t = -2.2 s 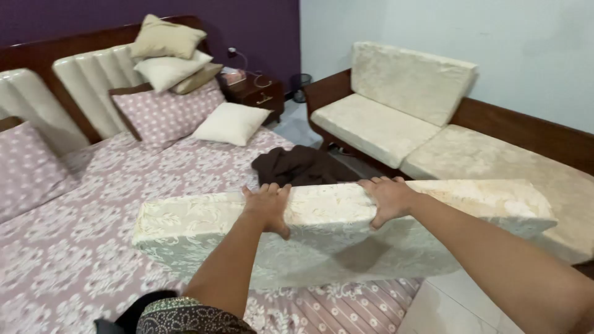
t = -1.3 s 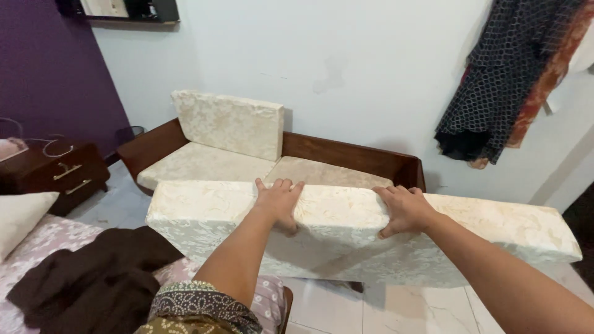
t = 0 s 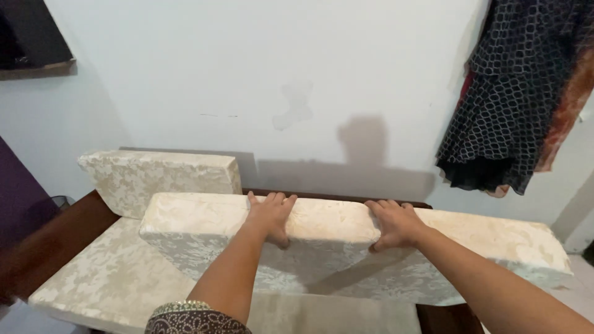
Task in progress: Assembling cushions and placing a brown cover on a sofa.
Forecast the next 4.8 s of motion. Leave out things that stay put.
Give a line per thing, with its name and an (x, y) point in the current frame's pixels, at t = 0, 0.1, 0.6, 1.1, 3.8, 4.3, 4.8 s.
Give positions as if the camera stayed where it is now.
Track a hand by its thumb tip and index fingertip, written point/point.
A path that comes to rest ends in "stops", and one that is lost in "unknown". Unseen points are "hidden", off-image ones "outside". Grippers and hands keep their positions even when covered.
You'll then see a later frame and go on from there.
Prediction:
cream patterned back cushion: (345, 249) (350, 234) (373, 205) (369, 200) (311, 177) (339, 181) (339, 181)
left hand: (282, 250)/(292, 195) (290, 233)/(299, 185) (313, 202)/(322, 165) (313, 192)/(325, 162) unknown
right hand: (376, 253)/(368, 204) (378, 238)/(373, 193) (385, 209)/(383, 175) (378, 202)/(381, 172) (352, 192)/(349, 173) (342, 192)/(336, 168) (310, 214)/(300, 183)

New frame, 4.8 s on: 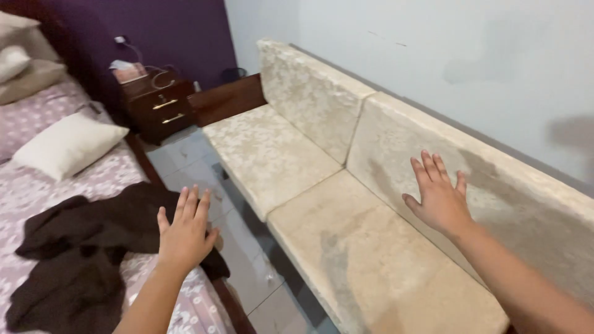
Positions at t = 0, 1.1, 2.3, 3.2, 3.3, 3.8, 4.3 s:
dark brown fabric cover: (97, 246) (97, 246) (97, 246) (75, 206) (71, 206) (75, 204) (90, 240)
left hand: (217, 230)/(204, 192) outside (23, 315)/outside (54, 284)/(19, 273) (58, 272)/(31, 264) (60, 260)/(68, 251) (27, 221)/(42, 208)
right hand: (405, 199)/(415, 159) (173, 273)/(165, 231) (131, 240)/(130, 221) (70, 257)/(55, 257) (56, 263)/(37, 262) (104, 240)/(84, 235) (126, 221)/(129, 211)

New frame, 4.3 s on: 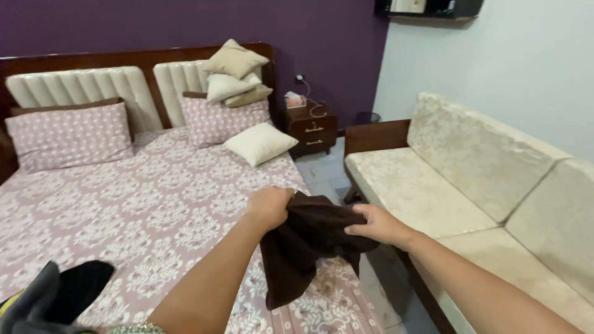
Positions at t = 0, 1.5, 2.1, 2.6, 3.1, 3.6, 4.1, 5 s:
dark brown fabric cover: (311, 239) (448, 267) (441, 275) (447, 272) (441, 282) (423, 273) (429, 285) (462, 282)
left hand: (281, 209)/(289, 202) (496, 216)/(466, 173) (493, 211)/(483, 201) (473, 222)/(449, 160) (499, 196)/(505, 190) (407, 156)/(405, 146) (468, 216)/(464, 197) (473, 211)/(460, 182)
right hand: (348, 233)/(346, 225) (558, 210)/(554, 208) (543, 256)/(536, 229) (548, 200)/(529, 194) (518, 252)/(518, 234) (526, 293)/(517, 283) (502, 194)/(496, 195) outside

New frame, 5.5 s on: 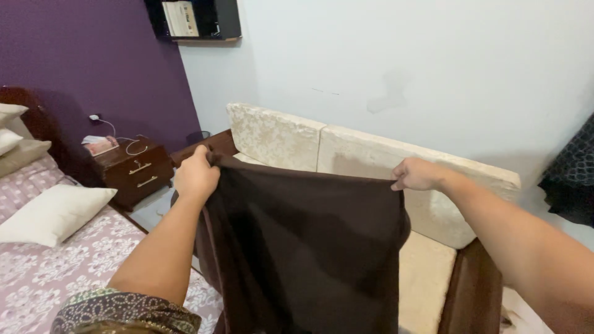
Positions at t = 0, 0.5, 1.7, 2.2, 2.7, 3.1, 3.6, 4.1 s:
dark brown fabric cover: (306, 250) (344, 238) (362, 238) (392, 213) (419, 183) (453, 160) (472, 147) (463, 140)
left hand: (215, 167)/(207, 155) (265, 138)/(257, 128) (327, 133)/(322, 123) (330, 128)/(323, 121) (353, 111)/(350, 107) (380, 95)/(380, 91) (399, 76)/(400, 69) (402, 83)/(403, 78)
right hand: (397, 190)/(396, 188) (413, 211)/(414, 222) (462, 271)/(465, 276) (547, 181)/(544, 188) (581, 149)/(592, 144) (591, 147)/(593, 126) (592, 127)/outside (571, 133)/(584, 107)

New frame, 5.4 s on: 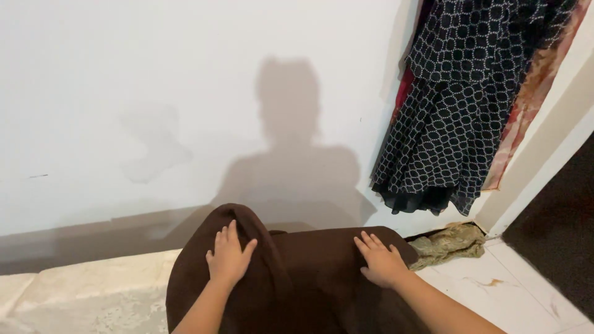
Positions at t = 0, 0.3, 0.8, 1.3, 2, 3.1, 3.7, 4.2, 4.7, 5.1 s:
dark brown fabric cover: (302, 278) (305, 281) (295, 292) (298, 292) (248, 325) (222, 332) (223, 333) outside outside outside
left hand: (254, 241)/(231, 221) (271, 267)/(263, 233) (289, 287)/(296, 248) (298, 285)/(290, 283) outside/(140, 311) outside/(97, 332) (105, 330)/(116, 321) (116, 318)/(135, 311) (103, 321)/(139, 319) outside
right hand: (365, 271)/(357, 237) (364, 272)/(357, 236) (361, 317)/(352, 275) outside/(345, 304) (179, 291)/(172, 301) (103, 325)/(114, 314) (92, 315)/(112, 299) outside outside outside/(136, 323)

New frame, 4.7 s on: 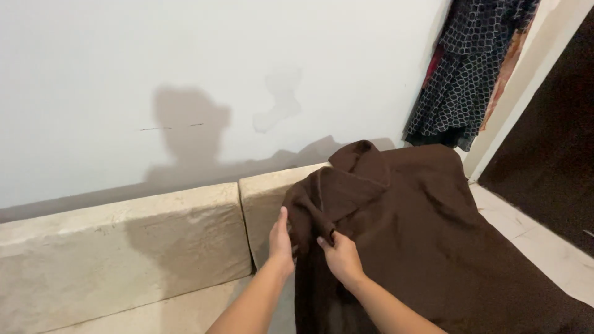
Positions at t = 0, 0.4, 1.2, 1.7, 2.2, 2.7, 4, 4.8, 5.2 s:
dark brown fabric cover: (422, 243) (416, 248) (293, 237) (300, 248) (311, 244) (299, 242) (274, 258) (235, 246) (211, 246)
left hand: (282, 211)/(294, 216) (324, 254)/(314, 226) (147, 205)/(147, 209) (172, 234)/(148, 220) (169, 254)/(151, 260) (130, 225)/(130, 232) (107, 262)/(110, 268) (70, 242)/(79, 250) (14, 233)/(18, 238)
right hand: (319, 237)/(324, 239) (317, 199)/(320, 198) (164, 203)/(192, 181) (203, 244)/(223, 229) (205, 245)/(220, 228) (205, 251)/(219, 236) (191, 284)/(210, 265) (157, 256)/(176, 238) (130, 256)/(148, 239)

